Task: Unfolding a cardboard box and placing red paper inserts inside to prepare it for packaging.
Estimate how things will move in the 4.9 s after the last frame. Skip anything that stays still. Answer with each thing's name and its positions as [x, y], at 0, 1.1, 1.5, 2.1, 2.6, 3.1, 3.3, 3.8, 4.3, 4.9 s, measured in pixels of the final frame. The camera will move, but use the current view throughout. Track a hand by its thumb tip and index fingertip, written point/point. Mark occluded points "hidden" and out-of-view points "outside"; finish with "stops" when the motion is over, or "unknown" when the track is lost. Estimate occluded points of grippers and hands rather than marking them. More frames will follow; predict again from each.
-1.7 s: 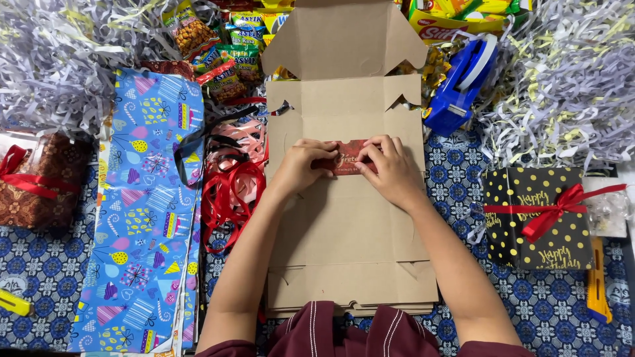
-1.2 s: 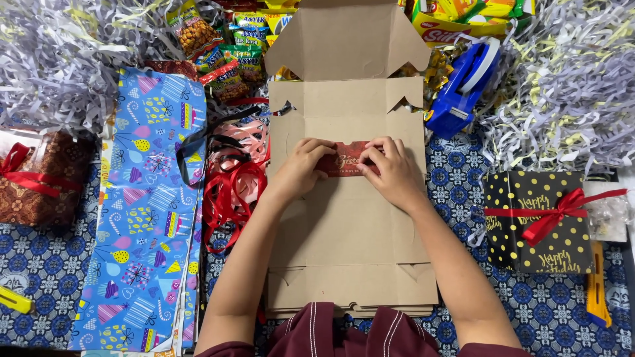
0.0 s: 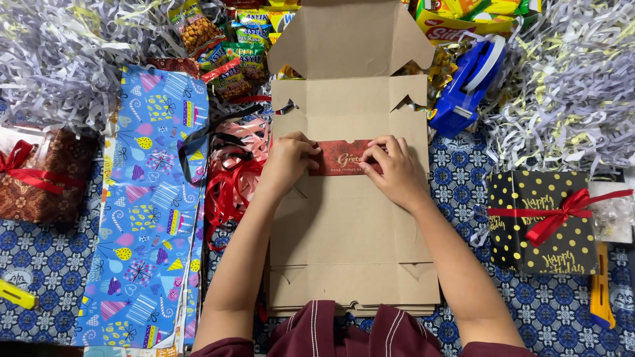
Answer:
left hand: [320, 167]/[317, 155] [310, 164]/[314, 153] [322, 161]/[321, 158] [336, 166]/[328, 150] [337, 166]/[333, 148] [347, 166]/[347, 157] [348, 166]/[358, 154] [359, 174]/[367, 143] [359, 188]/[364, 157] [390, 238]/[377, 206]
right hand: [363, 165]/[367, 160] [364, 165]/[368, 160] [363, 165]/[367, 160] [363, 166]/[368, 161] [363, 165]/[368, 160] [363, 166]/[368, 161] [364, 163]/[367, 157] [414, 156]/[419, 134] [417, 159]/[428, 133] [420, 148]/[429, 132]

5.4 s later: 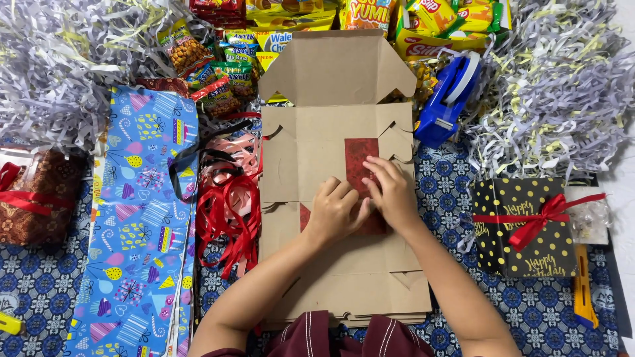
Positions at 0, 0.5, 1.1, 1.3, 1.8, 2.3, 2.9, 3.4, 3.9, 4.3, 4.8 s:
left hand: [366, 201]/[353, 206] [372, 202]/[370, 179] [370, 203]/[369, 179] [368, 205]/[369, 179] [369, 202]/[368, 179] [367, 204]/[368, 180] [366, 204]/[368, 180] [367, 203]/[369, 180] [369, 202]/[369, 179] [371, 202]/[370, 178] [374, 201]/[370, 190]
right hand: [363, 178]/[362, 163] [378, 187]/[381, 177] [376, 189]/[377, 188] [378, 192]/[376, 186] [377, 182]/[374, 171] [381, 175]/[376, 171] [379, 175]/[376, 170] [379, 173]/[377, 164] [384, 178]/[380, 168] [381, 194]/[391, 183] [380, 188]/[395, 186]

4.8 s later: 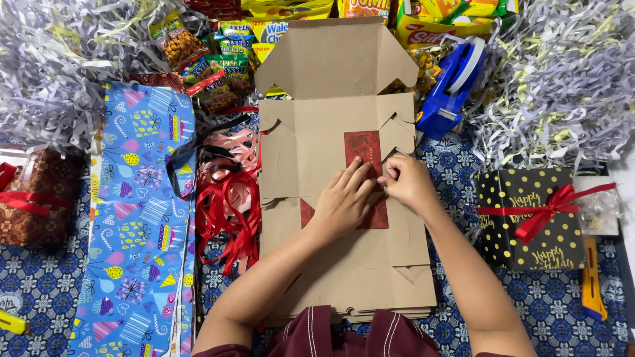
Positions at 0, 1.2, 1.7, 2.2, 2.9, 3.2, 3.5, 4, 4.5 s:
right hand: [382, 181]/[396, 179] [377, 167]/[389, 171] [377, 161]/[388, 164] [371, 159]/[381, 159] [374, 160]/[377, 147] [374, 160]/[377, 145] [375, 158]/[375, 143] [377, 158]/[376, 139] [377, 156]/[375, 135]

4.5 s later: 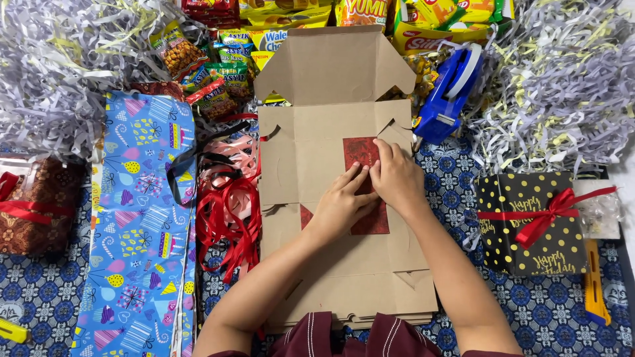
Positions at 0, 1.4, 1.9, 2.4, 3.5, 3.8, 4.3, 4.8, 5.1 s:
left hand: [374, 202]/[377, 197] [316, 169]/[317, 144] [323, 176]/[304, 148] [307, 141]/[305, 146] [302, 169]/[302, 159] [302, 172]/[302, 165] [303, 178]/[304, 164] [302, 187]/[303, 164] [302, 194]/[303, 162]

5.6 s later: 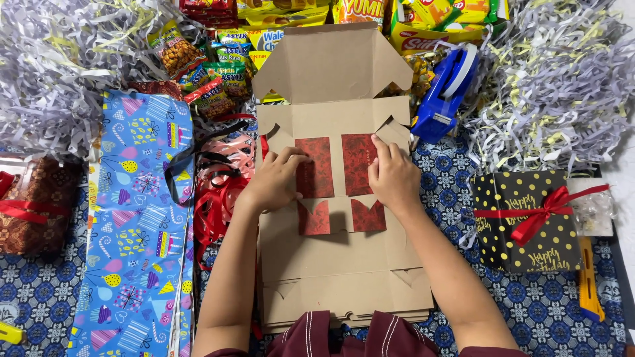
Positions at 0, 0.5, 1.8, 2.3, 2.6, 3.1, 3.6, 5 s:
left hand: [300, 199]/[304, 162] [298, 141]/[299, 139] [301, 154]/[296, 151] [301, 159]/[299, 156] [299, 168]/[300, 156] [300, 182]/[301, 157] [300, 191]/[302, 158] [337, 172]/[307, 139]

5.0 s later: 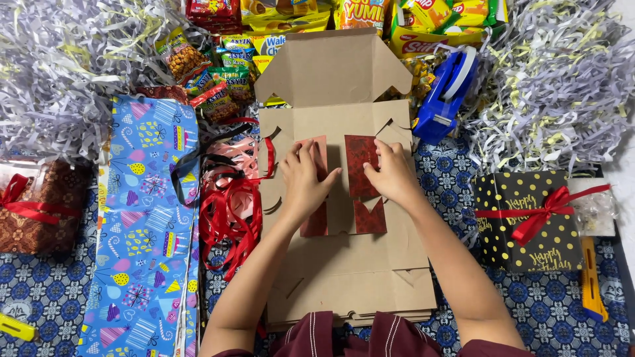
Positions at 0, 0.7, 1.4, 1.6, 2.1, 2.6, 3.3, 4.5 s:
flat cardboard box with red printed flaps: [336, 139] [338, 127] [346, 147] [347, 153] [342, 162] stops
left hand: [339, 172]/[309, 141] [305, 163]/[296, 120] [317, 155]/[331, 111] [334, 176]/[331, 150] [335, 196]/[332, 176] [338, 173]/[339, 168] [365, 201]/[340, 156] [355, 209]/[348, 190]
right hand: [368, 165]/[377, 142] [347, 183]/[373, 159] [329, 234]/[336, 192] [324, 254]/[315, 247] [378, 240]/[370, 203] [390, 244]/[366, 205] [361, 172]/[379, 181] [356, 200]/[361, 175]

